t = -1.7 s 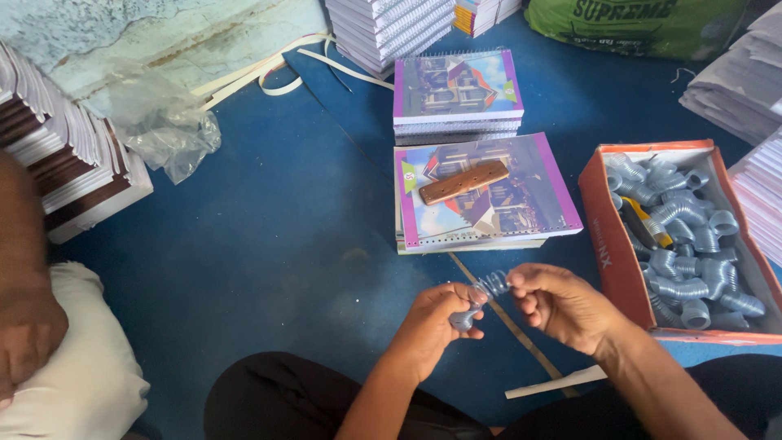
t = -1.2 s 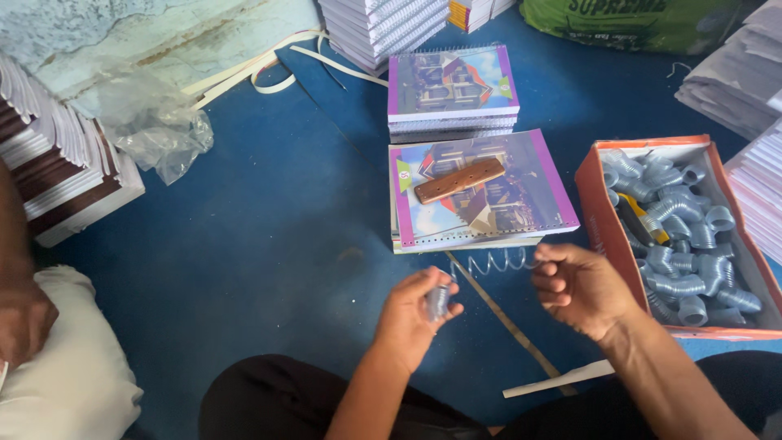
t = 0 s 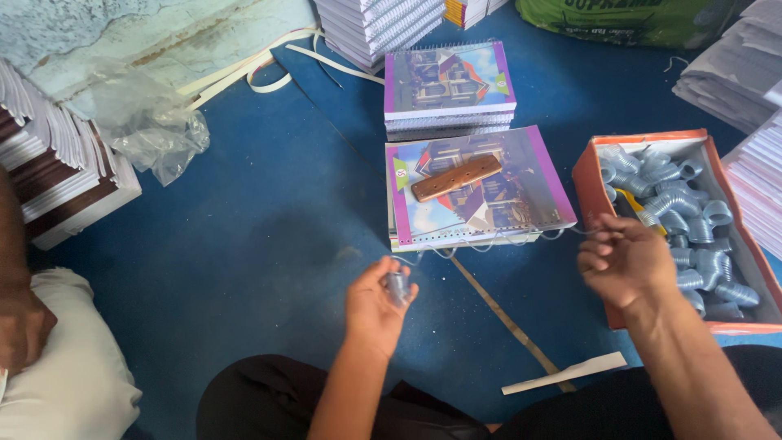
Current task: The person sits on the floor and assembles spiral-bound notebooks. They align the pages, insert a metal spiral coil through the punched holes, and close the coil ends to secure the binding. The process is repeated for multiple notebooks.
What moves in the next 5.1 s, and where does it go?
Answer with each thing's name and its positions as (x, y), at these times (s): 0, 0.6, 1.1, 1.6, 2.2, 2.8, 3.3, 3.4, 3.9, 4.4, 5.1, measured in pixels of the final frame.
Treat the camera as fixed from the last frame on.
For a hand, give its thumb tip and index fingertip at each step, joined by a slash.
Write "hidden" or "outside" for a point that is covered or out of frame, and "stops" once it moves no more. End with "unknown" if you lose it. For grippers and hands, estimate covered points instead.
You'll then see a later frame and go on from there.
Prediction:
clear spiral binding coil: (470, 246) (476, 272) (475, 278) (476, 276) (491, 262) (491, 274) (487, 267) (490, 270) (484, 268) (493, 238) (489, 246)
left hand: (383, 258)/(387, 265) (477, 286)/(476, 284) (485, 295)/(483, 282) (483, 294)/(481, 282) (475, 279)/(471, 271) (469, 275)/(471, 289) (464, 274)/(465, 284) (468, 282)/(462, 280) (460, 273)/(465, 279) (402, 250)/(403, 259) (418, 256)/(422, 257)
right hand: (610, 217)/(610, 225) (520, 256)/(532, 231) (483, 287)/(479, 270) (483, 289)/(475, 274) (545, 240)/(538, 245) (523, 256)/(521, 261) (523, 257)/(521, 261) (522, 257)/(520, 262) (515, 263)/(513, 265) (605, 219)/(599, 222) (588, 223)/(582, 232)

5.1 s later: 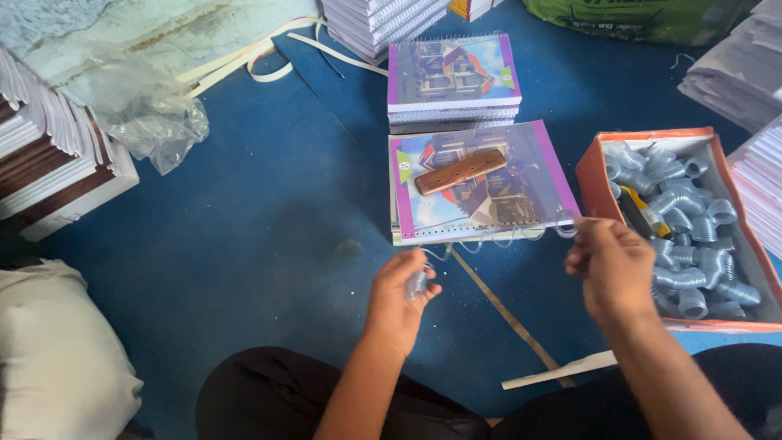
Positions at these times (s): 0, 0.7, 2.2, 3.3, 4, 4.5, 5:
clear spiral binding coil: (489, 242) (489, 273) (516, 240) (492, 264) (486, 281) (500, 261) (505, 267)
left hand: (417, 252)/(421, 253) (489, 290)/(485, 277) (403, 243)/(407, 253) (487, 289)/(486, 279) (494, 298)/(489, 279) (481, 279)/(473, 260) (458, 284)/(473, 286)
right hand: (588, 220)/(582, 229) (499, 275)/(503, 254) (575, 227)/(573, 232) (516, 260)/(517, 253) (492, 281)/(495, 275) (538, 245)/(530, 253) (537, 244)/(533, 256)

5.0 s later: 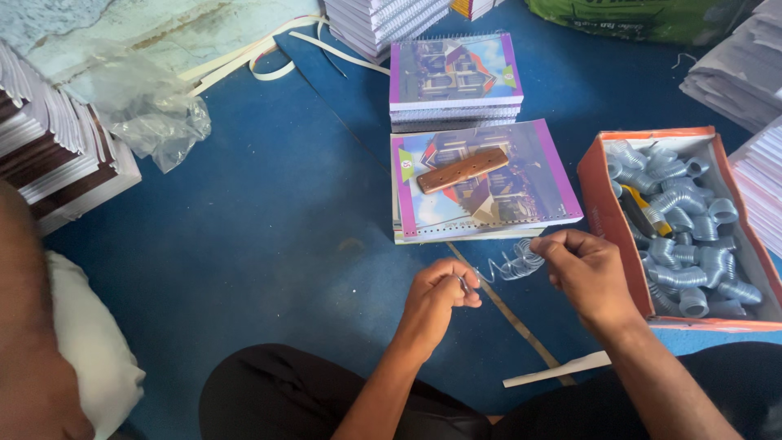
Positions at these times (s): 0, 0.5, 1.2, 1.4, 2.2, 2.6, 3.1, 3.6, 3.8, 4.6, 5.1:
clear spiral binding coil: (506, 266) (502, 263) (527, 240) (531, 234) (490, 274) (480, 280) (488, 272) (515, 249) (522, 243) (492, 223) (478, 229)
left hand: (459, 284)/(475, 285) (457, 294)/(472, 279) (391, 241)/(394, 255) (377, 237)/(381, 251) (495, 288)/(485, 278) (494, 288)/(467, 271) (489, 280)/(488, 278) (431, 248)/(438, 257) (394, 239)/(397, 247) (266, 238)/(272, 243) (227, 262)/(228, 260)
right hand: (538, 244)/(534, 256) (526, 250)/(525, 262) (593, 221)/(584, 225) (602, 218)/(597, 222) (502, 272)/(498, 255) (493, 281)/(497, 281) (499, 277)/(507, 279) (550, 237)/(545, 248) (569, 228)/(562, 236) (625, 213)/(628, 220) (637, 217)/(635, 222)

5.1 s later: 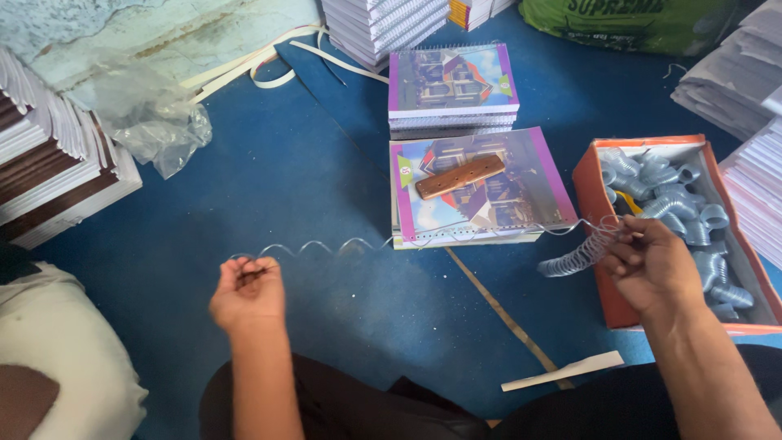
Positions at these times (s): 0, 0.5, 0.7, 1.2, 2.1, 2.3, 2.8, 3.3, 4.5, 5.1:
clear spiral binding coil: (477, 233) (496, 254) (490, 263) (465, 273) (485, 297) (479, 298) (450, 298) (403, 267) (378, 251) (388, 247)
left hand: (228, 266)/(229, 265) (402, 253)/(405, 248) (447, 263)/(455, 266) (475, 282)/(472, 260) (451, 315)/(457, 306) (457, 315)/(445, 272) (474, 314)/(466, 257) (404, 280)/(408, 257) (388, 256)/(392, 239) (397, 257)/(394, 242)
right hand: (631, 221)/(629, 226) (535, 248)/(538, 259) (517, 259)/(517, 268) (489, 279)/(482, 275) (516, 268)/(507, 267) (509, 281)/(498, 266) (474, 292)/(466, 277) (434, 272)/(428, 266) (408, 248)/(399, 254) (414, 242)/(401, 253)

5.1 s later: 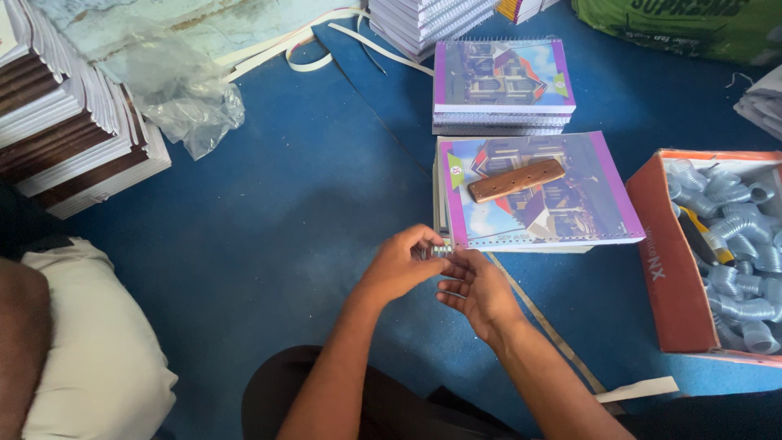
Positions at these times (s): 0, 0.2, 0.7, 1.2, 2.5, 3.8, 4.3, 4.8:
clear spiral binding coil: (435, 252) (434, 248) (406, 288) (411, 285) (431, 263) (432, 265) (430, 268) (423, 281)
left hand: (447, 264)/(441, 247) (445, 258)/(440, 237) (445, 254)/(453, 247) (443, 244)/(453, 246) (448, 232)/(451, 248) stops

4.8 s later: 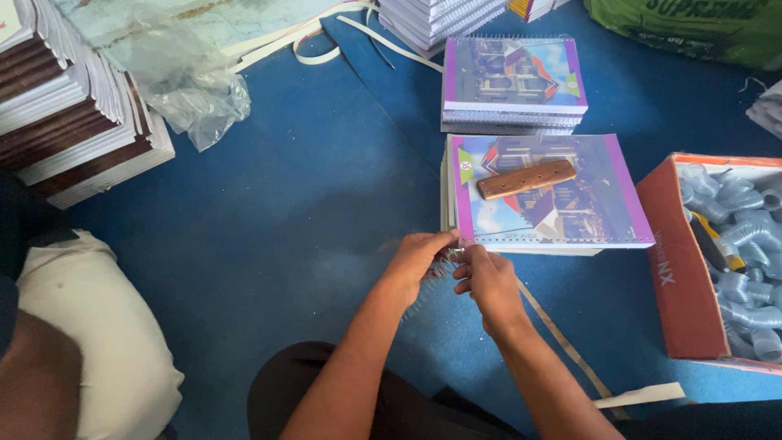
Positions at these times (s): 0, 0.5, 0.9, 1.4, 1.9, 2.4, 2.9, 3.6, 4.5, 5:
clear spiral binding coil: (429, 282) (427, 291) (428, 289) (427, 289) (429, 277) (430, 281) (428, 308) (426, 291) stops
brown wooden block: (525, 178) (525, 178) (525, 178) (525, 178) (525, 178) (525, 178) (525, 178) (518, 182) (533, 287) (525, 339)
right hand: (472, 245)/(453, 260) (475, 242)/(463, 258) (472, 241)/(466, 251) (473, 240)/(467, 255) (467, 246)/(465, 250) (471, 257)/(474, 256) (468, 292)/(465, 290) (526, 203)/(522, 171) (545, 313)/(523, 274) (550, 323)/(544, 302)

